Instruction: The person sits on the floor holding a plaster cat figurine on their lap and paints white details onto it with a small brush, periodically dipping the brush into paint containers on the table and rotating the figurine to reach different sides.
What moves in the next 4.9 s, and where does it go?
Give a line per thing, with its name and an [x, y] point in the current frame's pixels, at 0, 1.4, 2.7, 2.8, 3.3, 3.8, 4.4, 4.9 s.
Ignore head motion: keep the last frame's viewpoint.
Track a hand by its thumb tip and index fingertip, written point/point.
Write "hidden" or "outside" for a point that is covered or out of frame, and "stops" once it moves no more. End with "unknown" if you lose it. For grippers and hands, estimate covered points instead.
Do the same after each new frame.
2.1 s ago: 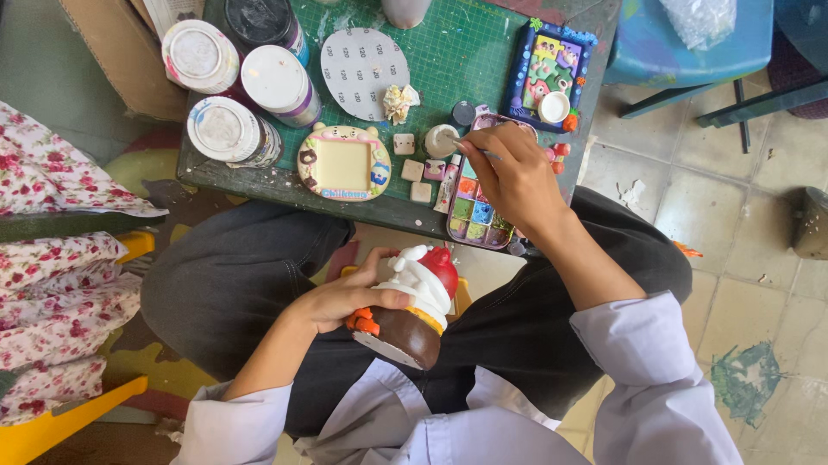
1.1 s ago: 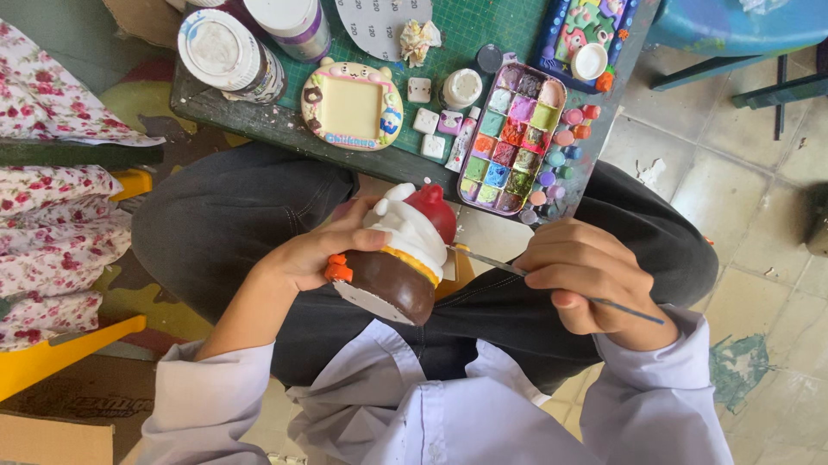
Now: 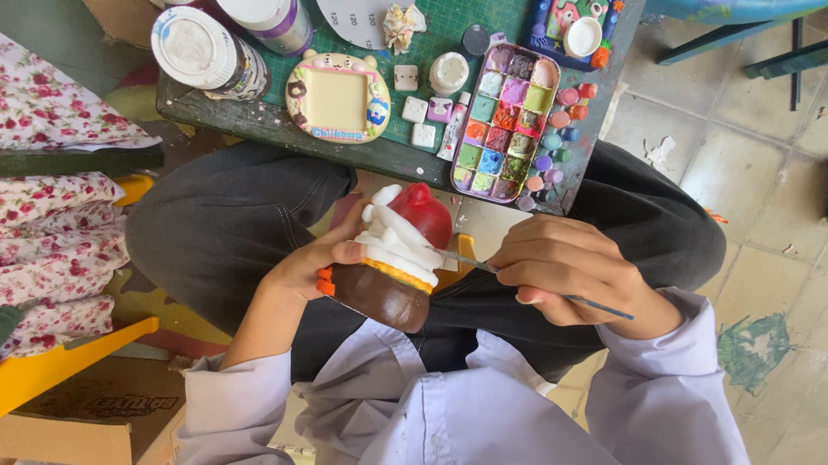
thin blue paintbrush: [530, 282] [537, 288] [506, 309] [512, 314] [513, 313] [513, 314] [515, 304] [524, 291]
left hand: [358, 250]/[389, 201] [350, 248]/[400, 220] [379, 240]/[391, 205] [378, 239]/[391, 204] [380, 244]/[391, 205] [379, 244]/[391, 204] [381, 242]/[392, 205] [374, 239]/[392, 202]
right hand: [513, 291]/[511, 266] [517, 293]/[515, 281] [480, 321]/[491, 291] [479, 321]/[491, 294] [477, 324]/[487, 293] [480, 322]/[491, 296] [481, 305]/[493, 281] [491, 291]/[499, 271]

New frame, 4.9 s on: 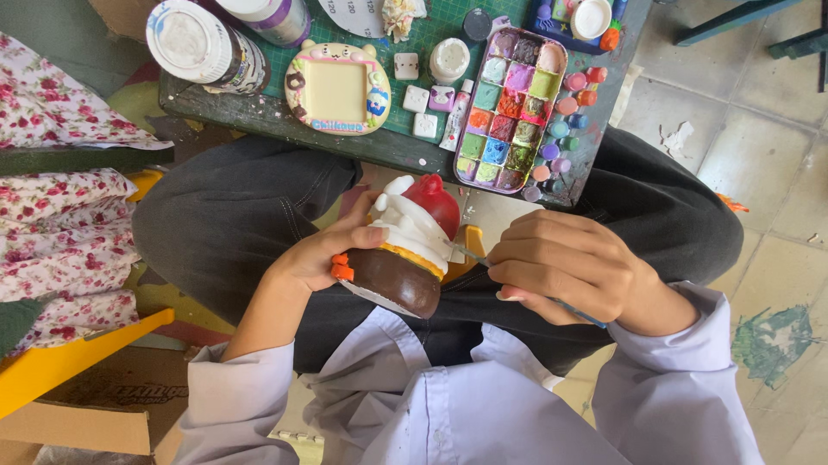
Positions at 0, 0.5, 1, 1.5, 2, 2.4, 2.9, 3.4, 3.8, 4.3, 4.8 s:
painted plaster figurine: [404, 247] [398, 245] [398, 244] [403, 246] [393, 270] [402, 280] [404, 284] [400, 284] [398, 282] stops
thin blue paintbrush: [527, 284] [521, 286] [518, 283] [517, 275] [559, 277] [530, 277] [524, 278] [522, 281] [532, 288] stops
left hand: [376, 232]/[397, 195] [360, 228]/[381, 189] [361, 229]/[387, 189] [377, 233]/[389, 190] [353, 256]/[415, 219] [362, 278]/[421, 215] [366, 284]/[421, 218] [361, 284]/[419, 218] [356, 283]/[418, 217] [353, 277]/[416, 214] [352, 277]/[413, 214]
right hand: [493, 285]/[501, 265] [495, 285]/[499, 270] [490, 284]/[496, 269] [490, 272]/[492, 257] [546, 277]/[530, 269] [520, 284]/[508, 270] [512, 284]/[506, 271] [511, 287]/[502, 276] [510, 292]/[507, 286] [508, 296]/[507, 288] [514, 293]/[507, 279]

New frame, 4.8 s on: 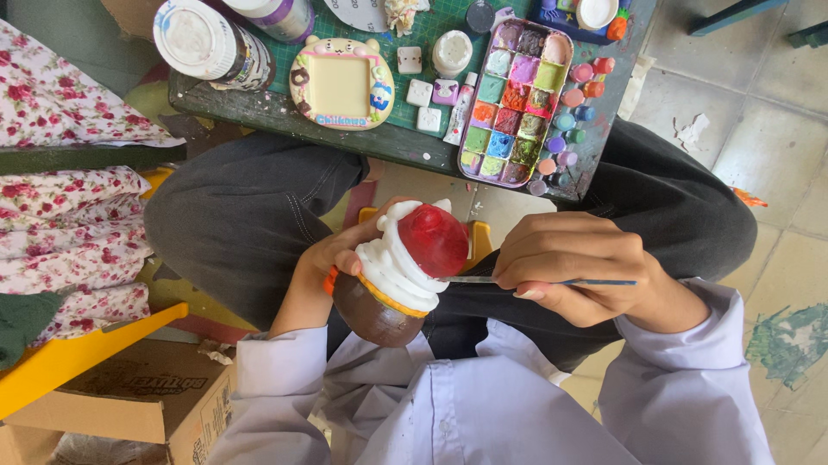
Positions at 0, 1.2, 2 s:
painted plaster figurine: [400, 271] [410, 272] [425, 292]
thin blue paintbrush: [534, 280] [549, 271] [514, 283]
left hand: [356, 271]/[419, 209] [386, 226]/[434, 229] [418, 233]/[442, 256]
right hand: [516, 286]/[509, 272] [549, 272]/[531, 272] [511, 284]/[501, 284]

